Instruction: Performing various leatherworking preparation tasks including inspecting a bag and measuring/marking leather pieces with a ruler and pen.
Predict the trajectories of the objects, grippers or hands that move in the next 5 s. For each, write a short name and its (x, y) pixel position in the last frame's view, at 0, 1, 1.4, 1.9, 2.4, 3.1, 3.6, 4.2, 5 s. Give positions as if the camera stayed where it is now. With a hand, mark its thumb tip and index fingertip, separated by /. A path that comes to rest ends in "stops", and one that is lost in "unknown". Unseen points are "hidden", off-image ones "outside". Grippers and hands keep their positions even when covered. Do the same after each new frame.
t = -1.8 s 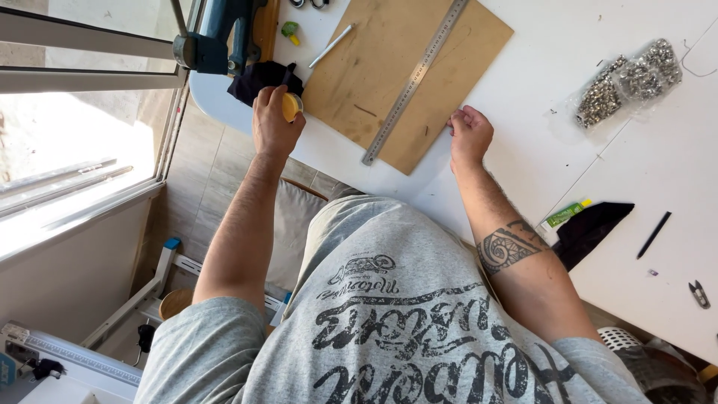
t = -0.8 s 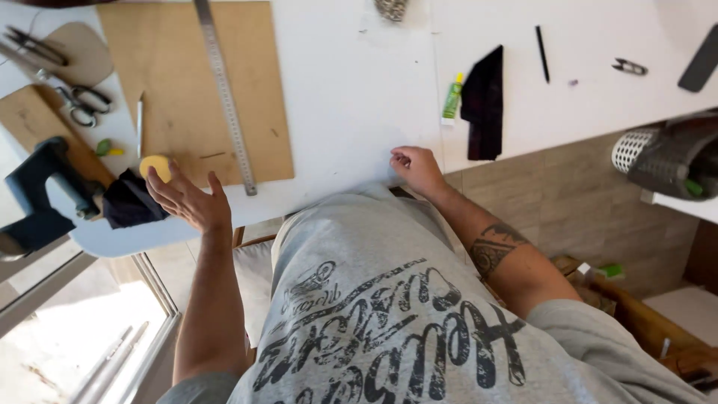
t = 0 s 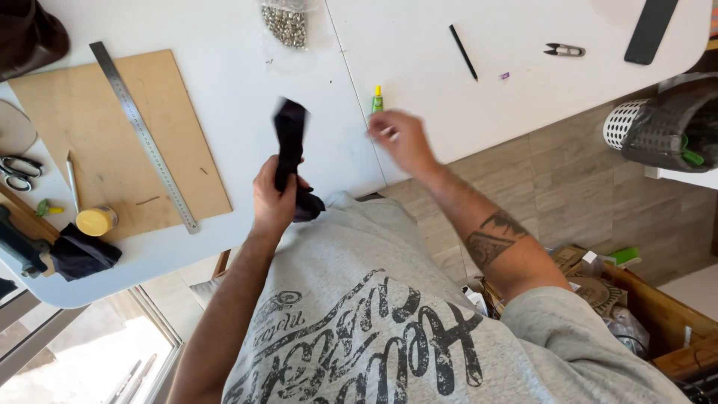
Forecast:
long dark purple cloth piece: (291, 157) (255, 246) (252, 247) (266, 227) (226, 231) (63, 209) stops
metal thread snips: (564, 50) (564, 50) (560, 59) (464, 46) (365, 86) (50, 168) (78, 192) stops
black pen: (463, 53) (463, 53) (463, 53) (456, 49) (361, 79) (43, 164) (68, 186) stops
green glue tube with yellow cap: (377, 103) (377, 103) (377, 103) (377, 103) (354, 119) (30, 194) (27, 198) (24, 203) (24, 203)
clear bag of metal rivets: outside outside outside outside outside outside outside outside (287, 171)
left hand: (293, 180)/(296, 160) (239, 266)/(241, 247) (241, 263)/(241, 245) (247, 254)/(247, 240) (211, 272)/(200, 262) (50, 244)/(1, 249) (33, 239)/outside (191, 246)/(165, 233) (284, 161)/(274, 162)
right hand: (375, 135)/(375, 122) (615, 6)/outside (556, 69)/(564, 60) (455, 60)/(460, 62) (348, 98)/(365, 95) (53, 181)/(62, 185) (94, 154)/(95, 133) outside (284, 160)/(283, 161)

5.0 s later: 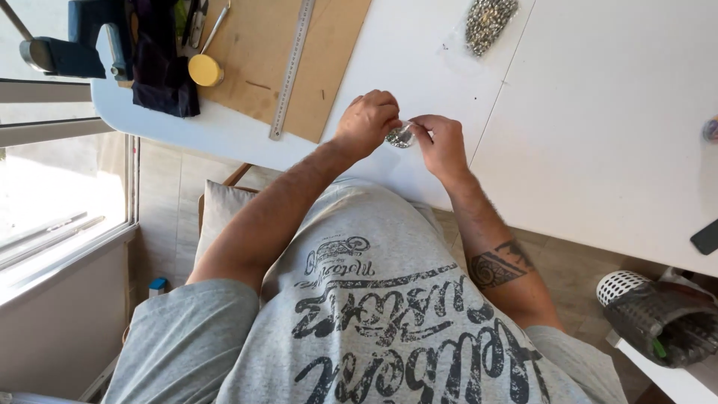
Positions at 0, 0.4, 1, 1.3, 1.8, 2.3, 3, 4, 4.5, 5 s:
clear bag of metal rivets: (401, 135) (382, 140) (362, 153) (348, 152) (314, 159) (239, 50) outside hidden hidden hidden
clear bag of metal studs: (488, 24) (488, 24) (488, 24) (488, 24) (488, 24) (488, 24) (488, 24) (394, 99) (355, 134) (347, 133)
left hand: (403, 124)/(393, 120) (377, 126)/(369, 134) (357, 144)/(357, 133) (345, 143)/(338, 147) (314, 158)/(306, 141) (218, 36)/(227, 45) outside (370, 110)/(365, 75) (350, 118)/(356, 109) (339, 120)/(333, 126)
right hand: (413, 123)/(410, 123) (394, 134)/(393, 136) (364, 149)/(368, 147) (358, 149)/(359, 130) (321, 146)/(327, 149) (332, 105)/(328, 91) (379, 169)/(382, 162) (414, 91)/(414, 90) (360, 125)/(371, 112) (341, 123)/(349, 105)

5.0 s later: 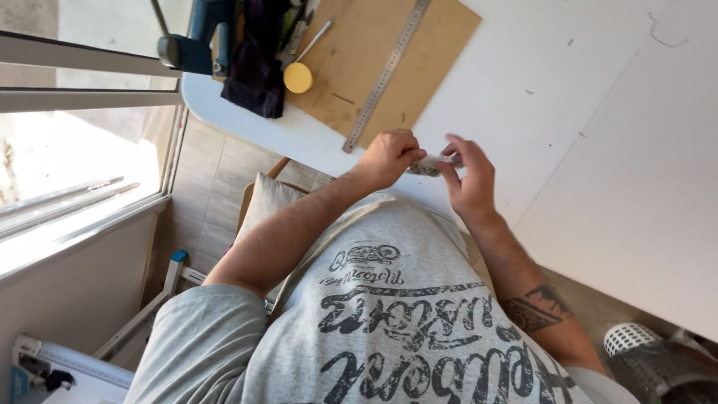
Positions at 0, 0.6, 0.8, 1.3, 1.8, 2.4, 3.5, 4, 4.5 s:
small jar with yellow lid: (298, 77) (298, 77) (298, 77) (298, 77) (298, 77) (298, 77) (294, 72) (308, 84) (314, 64)
clear bag of metal studs: (430, 166) (414, 166) (415, 167) (400, 165) (351, 85) outside outside stops
tan cutting board: (381, 62) (381, 62) (381, 62) (381, 62) (381, 62) (381, 62) (387, 60) (434, 91) (472, 138)
left hand: (424, 153)/(415, 156) (408, 159)/(406, 151) (406, 154)/(411, 146) (401, 166)/(399, 156) (339, 79)/(338, 81) outside (303, 90)/(307, 72) (310, 97)/(309, 71) (312, 77)/(324, 54)
right hand: (435, 162)/(446, 147) (437, 158)/(438, 154) (439, 155)/(432, 158) (412, 163)/(413, 162) (413, 143)/(418, 120) (425, 178)/(422, 172) (398, 114)/(407, 61) (426, 158)/(461, 120) (441, 189)/(477, 182)

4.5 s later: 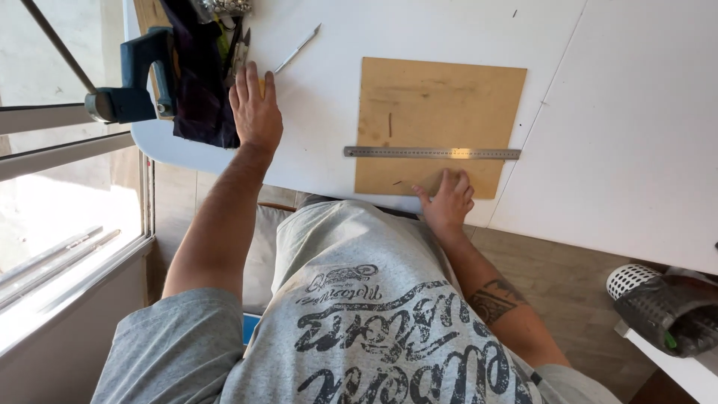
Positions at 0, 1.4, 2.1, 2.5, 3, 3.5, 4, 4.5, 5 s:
steel ruler: (432, 153) (431, 159) (421, 167) (509, 248) (575, 320) outside outside outside outside
left hand: (263, 99)/(271, 75) (386, 182)/(393, 152) (407, 142)/(421, 94) (441, 155)/(451, 112) (508, 242)/(541, 227) outside outside outside outside
right hand: (417, 185)/(451, 171) (437, 178)/(446, 155) (482, 203)/(488, 190) (523, 305)/(523, 303) (556, 364)/(556, 364) (709, 359)/(708, 359) outside outside outside

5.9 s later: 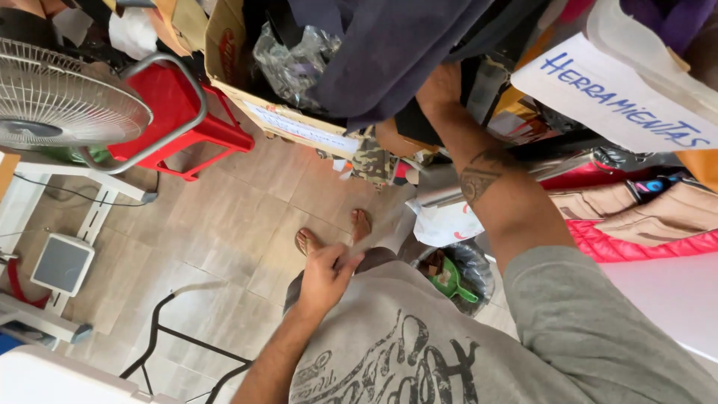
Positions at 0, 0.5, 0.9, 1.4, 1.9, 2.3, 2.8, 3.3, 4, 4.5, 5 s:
steel ruler: (357, 247) (378, 245) (324, 249) (330, 246) (323, 250) (325, 272) (290, 290) outside outside outside outside
stack of black leather pieces: (417, 121) (425, 107) (439, 111) (440, 117) (451, 126) (437, 178) (396, 243) (253, 389) outside outside outside
left hand: (355, 252)/(339, 268) (366, 259)/(353, 267) (325, 272)/(313, 288) (318, 269)/(306, 277) (310, 273)/(299, 280) (314, 294)/(296, 304) (303, 317)/(300, 326) outside outside outside outside
right hand: (418, 71)/(418, 66) (440, 59)/(491, 64) (468, 29)/(489, 39) (451, 90)/(470, 94) (461, 120)/(481, 111) (438, 182)/(460, 167) (404, 262)/(406, 237) outside/(253, 389) outside outside outside

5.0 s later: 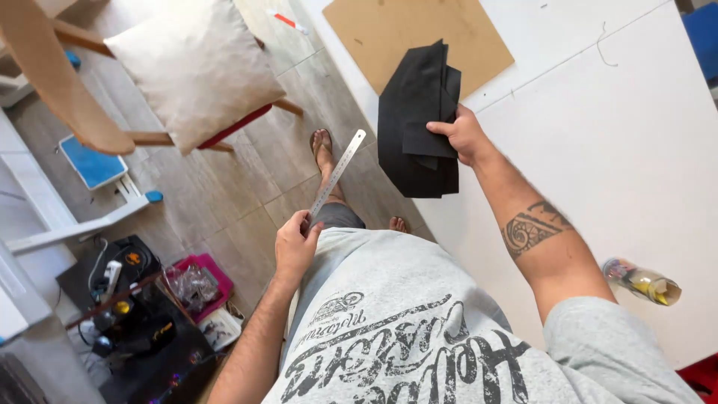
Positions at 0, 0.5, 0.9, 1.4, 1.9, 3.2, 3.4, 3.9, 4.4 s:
steel ruler: (333, 182) (312, 37) (356, 105) (444, 135) (427, 145) (470, 105) (465, 109) (456, 136) (476, 98)
stack of black leather pieces: (418, 121) (401, 35) stops
wooden chair with cream cushion: (191, 73) (191, 73) (191, 73) (207, 87) (219, 77) (283, 121) (283, 121) hidden hidden
left hand: (321, 222)/(312, 215) (296, 55)/(297, 38) (335, 96)/(353, 70) (152, 148)/(138, 133) (176, 138)/(155, 138) outside outside outside (349, 2)/outside
right hand: (426, 122)/(434, 99) (427, 4)/outside (365, 133)/(382, 130) (418, 187)/(425, 193) (425, 198)/(436, 202) (474, 152)/(487, 157) (480, 137)/(485, 149) (470, 160)/(480, 166) (467, 143)/(479, 143)

